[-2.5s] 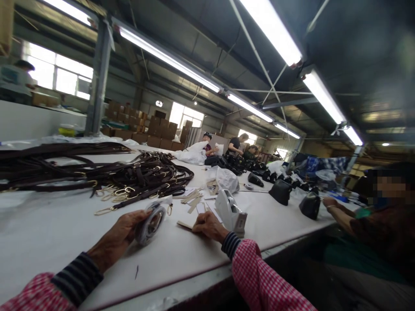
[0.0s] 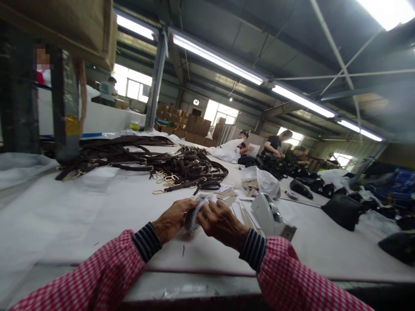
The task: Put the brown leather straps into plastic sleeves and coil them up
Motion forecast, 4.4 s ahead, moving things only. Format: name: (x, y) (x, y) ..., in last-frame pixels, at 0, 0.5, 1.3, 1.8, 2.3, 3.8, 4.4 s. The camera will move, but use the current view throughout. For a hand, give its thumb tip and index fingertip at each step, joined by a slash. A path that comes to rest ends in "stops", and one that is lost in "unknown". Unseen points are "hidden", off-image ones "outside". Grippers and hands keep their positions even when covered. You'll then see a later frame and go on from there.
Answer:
coiled strap in plastic sleeve: (194, 216) (199, 207) (202, 223) (198, 224) (197, 225) (195, 224) (199, 220)
paper band strip: (197, 213) hidden hidden (202, 220) hidden hidden (199, 219)
left hand: (201, 201)/(198, 206) (205, 203)/(197, 207) (200, 229)/(199, 230) (199, 219)/(203, 212) (204, 212)/(203, 214) (199, 232)/(204, 226) (201, 229)/(202, 230)
right hand: (202, 215)/(201, 218) (206, 224)/(194, 218) (203, 232)/(197, 234) (204, 228)/(203, 231) (199, 226)/(201, 222) (200, 223)/(200, 225) (202, 230)/(196, 228)

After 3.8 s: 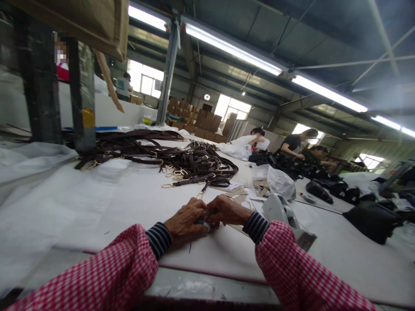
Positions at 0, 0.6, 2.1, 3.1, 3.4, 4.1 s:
coiled strap in plastic sleeve: (204, 221) (207, 218) (208, 209) (206, 204) (207, 206) (207, 201)
paper band strip: hidden (208, 216) (208, 212) (208, 206) (209, 208) (206, 202)
left hand: (208, 230)/(213, 224) (209, 227)/(211, 228) (208, 216)/(204, 214) (211, 209)/(207, 210) (209, 213)/(207, 212) (208, 204)/(204, 208)
right hand: (209, 221)/(209, 223) (211, 229)/(204, 226) (312, 230)/(309, 233) (308, 250)/(312, 257) (260, 237)/(263, 244) (209, 202)/(213, 212)

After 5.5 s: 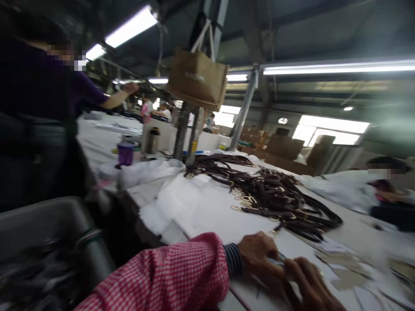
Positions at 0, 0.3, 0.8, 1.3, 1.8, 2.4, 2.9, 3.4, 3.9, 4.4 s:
coiled strap in plastic sleeve: (281, 263) (266, 266) outside hidden hidden hidden hidden hidden hidden hidden
brown leather strap with gold clasps: (303, 232) (303, 232) (303, 232) (303, 232) (303, 232) (290, 226) (282, 231) (281, 228) (260, 222) (261, 220)
left hand: (289, 282)/(278, 266) (273, 279)/(259, 267) outside unknown

